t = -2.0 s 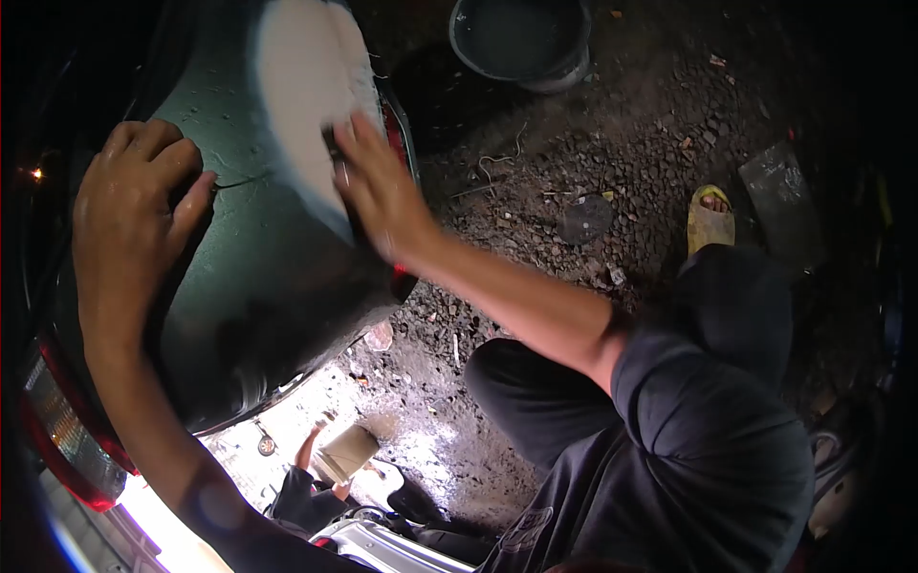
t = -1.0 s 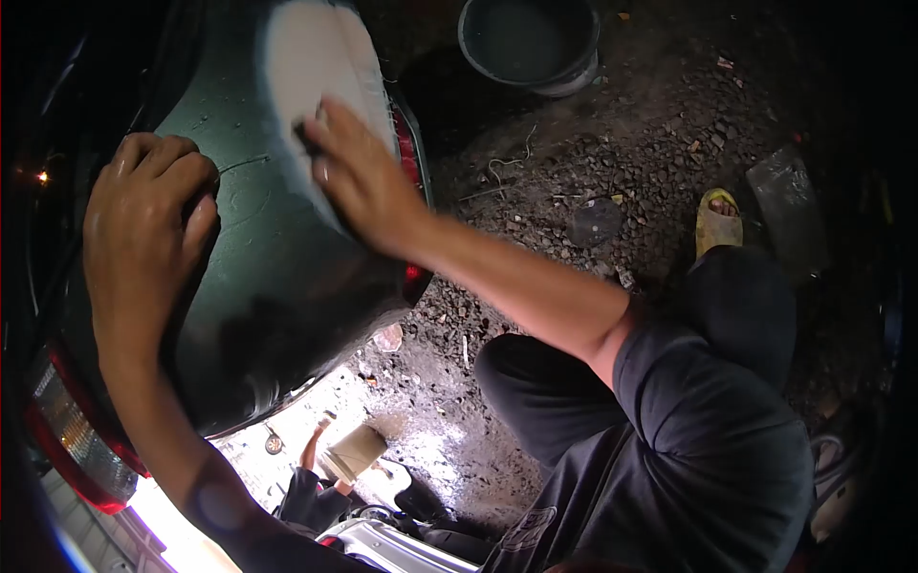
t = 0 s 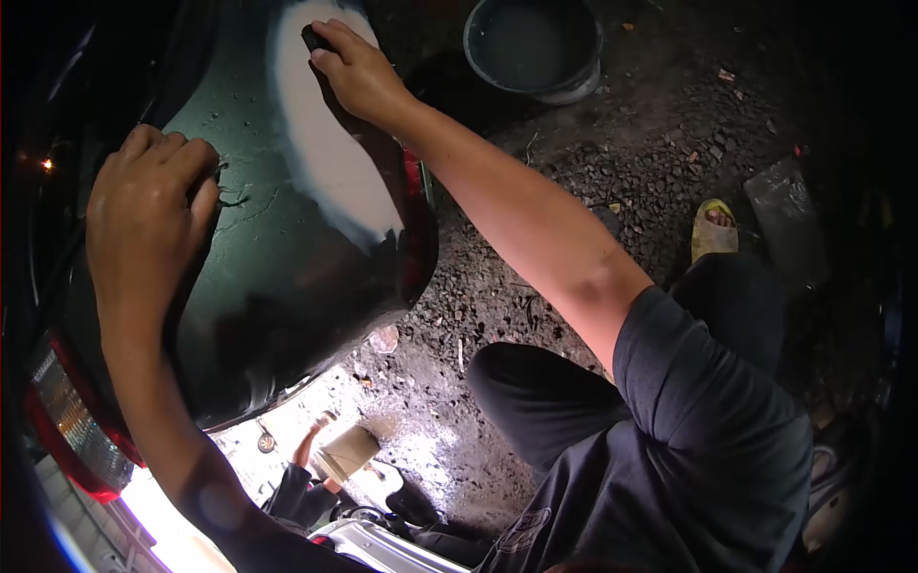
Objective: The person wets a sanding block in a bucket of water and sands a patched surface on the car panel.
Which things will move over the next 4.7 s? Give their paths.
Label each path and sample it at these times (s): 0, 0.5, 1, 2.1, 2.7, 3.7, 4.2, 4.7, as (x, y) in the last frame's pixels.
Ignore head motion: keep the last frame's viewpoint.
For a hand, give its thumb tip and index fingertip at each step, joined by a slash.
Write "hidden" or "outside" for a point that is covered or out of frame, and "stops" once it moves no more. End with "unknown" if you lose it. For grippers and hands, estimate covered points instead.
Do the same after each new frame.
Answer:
black sanding block: (318, 50) (341, 81) (346, 155) (354, 113) (349, 69) (332, 171) (332, 212) (335, 201)
left hand: (197, 179)/(193, 169) (192, 173)/(191, 163) (189, 176)/(185, 167) (202, 183)/(196, 171) (199, 190)/(182, 126) (192, 183)/(192, 169) (194, 174)/(195, 153) (187, 176)/(188, 152)
right hand: (314, 71)/(314, 38) (340, 102)/(342, 69) (342, 158)/(346, 111) (352, 135)/(356, 95) (350, 89)/(355, 59) (331, 172)/(332, 121) (333, 221)/(320, 169) (343, 194)/(336, 146)

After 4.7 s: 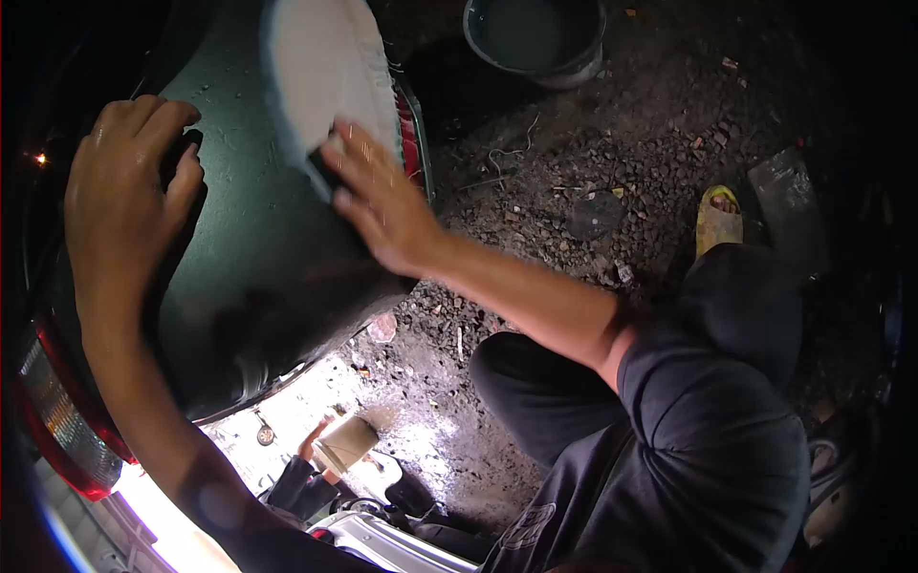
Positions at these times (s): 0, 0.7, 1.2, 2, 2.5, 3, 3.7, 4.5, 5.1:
black sanding block: (330, 175) (340, 59) (350, 146) (345, 49) (336, 78) (314, 152) (343, 39) (338, 125) (333, 37)
left hand: (173, 147)/(174, 121) (172, 148)/(173, 118) (177, 155)/(178, 133) (174, 146)/(167, 139) stops
right hand: (338, 168)/(332, 118) (342, 88)/(344, 49) (349, 155)/(352, 108) (342, 74)/(349, 45) (336, 99)/(343, 59) (316, 153)/(307, 103) (338, 57)/(339, 27) (339, 143)/(340, 97) (329, 65)/(335, 35)

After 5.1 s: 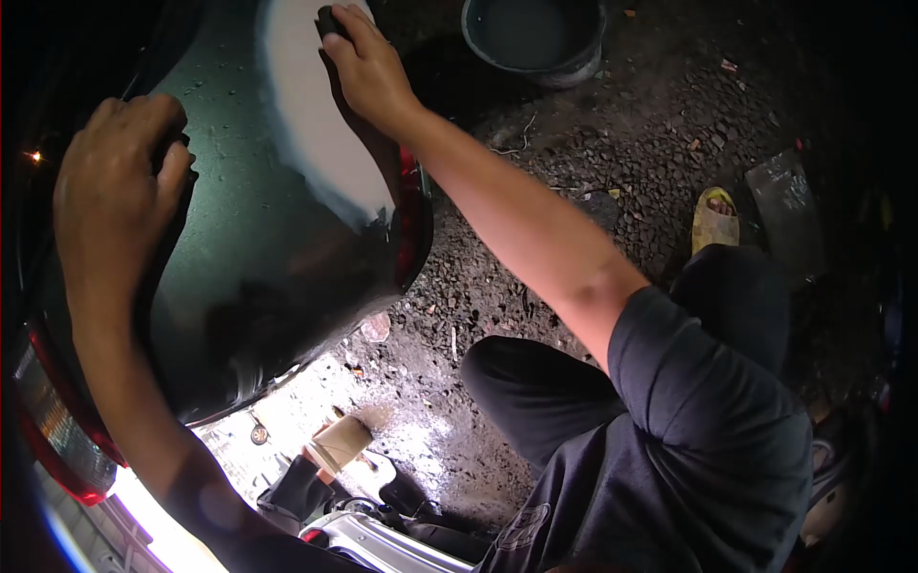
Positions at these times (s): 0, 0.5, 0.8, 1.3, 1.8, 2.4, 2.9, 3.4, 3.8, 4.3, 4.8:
black sanding block: (330, 33) (337, 73) (338, 49) (316, 16) (317, 18) (325, 150) outside (540, 24) (562, 42) outside outside
dark blue and yellow sponge: (165, 152) (166, 149) (170, 146) (179, 146) (182, 137) (168, 134) (151, 112) (150, 114) (144, 95) outside outside
left hand: (162, 142)/(157, 134) (162, 144)/(157, 133) (167, 140)/(166, 127) (167, 141)/(173, 130) (163, 142)/(167, 127) (153, 140)/(164, 92) (147, 111)/(129, 71) (157, 106)/(136, 81) (161, 81)/(136, 65) outside (576, 84)/(568, 80)
right hand: (326, 61)/(332, 31) (338, 91)/(341, 52) (340, 70)/(343, 39) (314, 34)/(315, 7) (314, 39)/(314, 11) (331, 150)/(324, 101) outside (518, 9)/(515, 6) (538, 30)/(540, 30) outside outside

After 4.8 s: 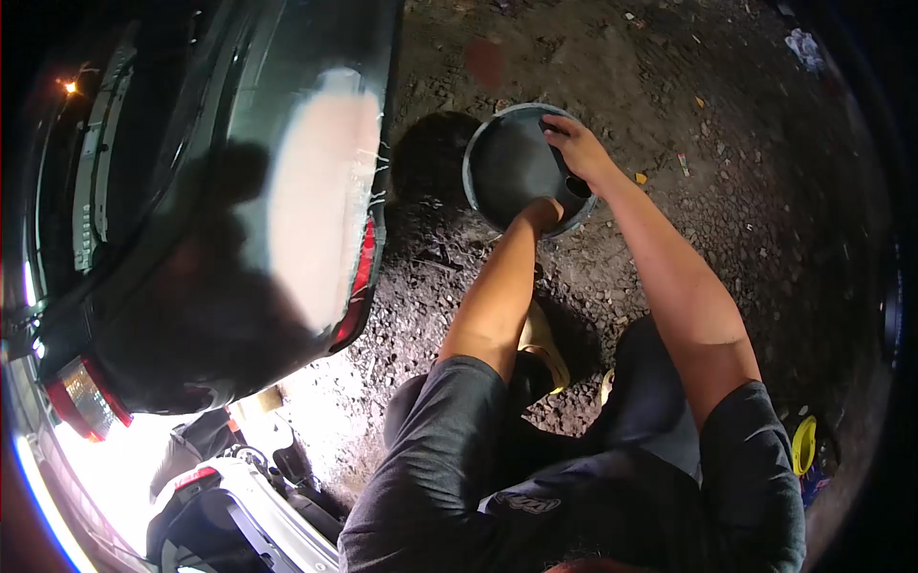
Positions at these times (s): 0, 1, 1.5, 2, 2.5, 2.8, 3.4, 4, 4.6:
black sanding block: (564, 158) (515, 185) (589, 161) (565, 195) (327, 157) (300, 201) (307, 175) (325, 120) (293, 259)
dark blue and yellow sponge: (411, 193) (231, 206) (225, 122) (189, 199) (236, 172) (239, 167) (247, 172) stops
left hand: (556, 217)/(554, 207) (248, 242)/(242, 222) (267, 150)/(277, 145) (241, 259)/(241, 231) (231, 179)/(232, 147) (234, 174)/(238, 151) (240, 174)/(246, 156) (243, 177)/(248, 156) (239, 173)/(254, 154)
right hand: (545, 133)/(543, 118) (503, 167)/(502, 149) (575, 133)/(579, 109) (534, 148)/(542, 112) (320, 157)/(332, 120) (298, 206)/(304, 166) (300, 192)/(303, 157) (317, 112)/(335, 81) (283, 275)/(290, 223)

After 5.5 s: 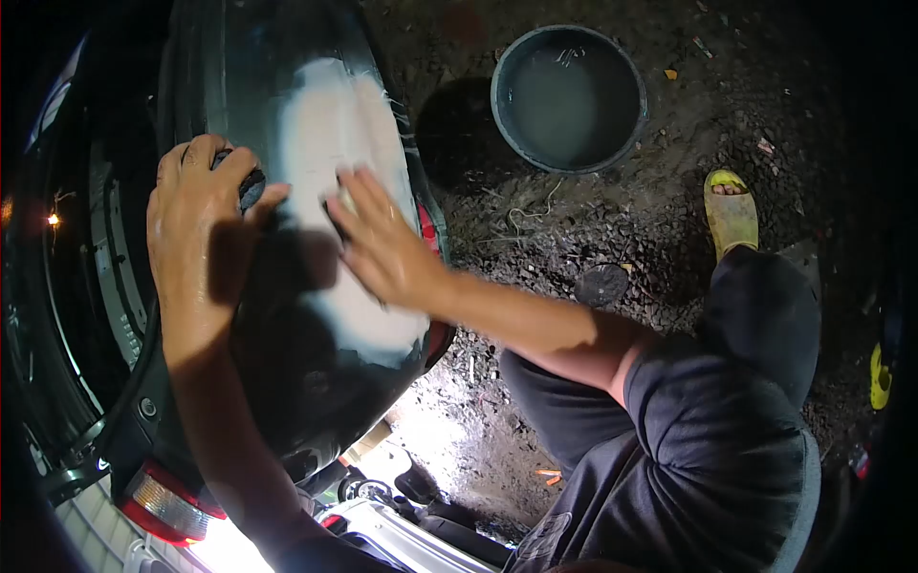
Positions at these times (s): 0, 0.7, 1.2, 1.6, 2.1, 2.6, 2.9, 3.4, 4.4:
black sanding block: (351, 241) (339, 179) (376, 268) (363, 230) (367, 249) (332, 182) (334, 270) (325, 228) (336, 132)
dark blue and yellow sponge: (244, 180) (236, 171) (222, 173) (231, 152) (230, 153) (233, 159) stops
left hand: (252, 198)/(242, 164) (232, 186)/(235, 154) (237, 179)/(231, 159) (234, 160)/(230, 139) (231, 164)/(230, 140) (232, 172)/(230, 145) stops
right hand: (342, 239)/(327, 182) (332, 188)/(328, 136) (360, 244)/(351, 194) (356, 215)/(347, 163) (357, 231)/(345, 181) (331, 193)/(319, 142) (337, 264)/(309, 230) (332, 233)/(307, 193) (327, 149)/(318, 108)

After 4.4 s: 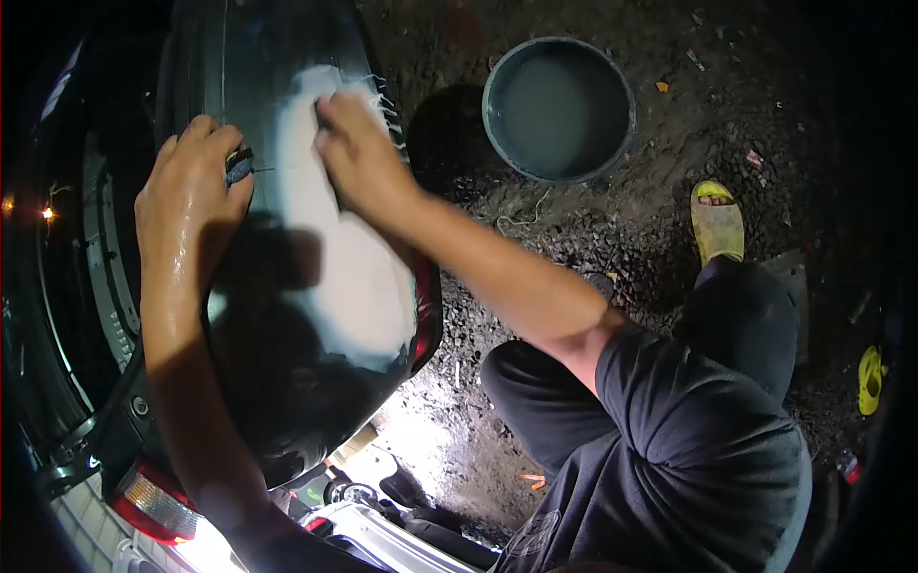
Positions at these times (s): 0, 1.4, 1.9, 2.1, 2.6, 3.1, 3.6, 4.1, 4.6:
black sanding block: (330, 140) (324, 192) (326, 129) (306, 248) (312, 223) (326, 168) (341, 172) (333, 139) (327, 129)
right hand: (321, 156)/(313, 115) (323, 188)/(308, 140) (317, 144)/(306, 103) (305, 238)/(281, 195) (314, 221)/(292, 178) (323, 185)/(311, 138) (335, 187)/(334, 141) (328, 156)/(327, 108) (319, 148)/(320, 106)

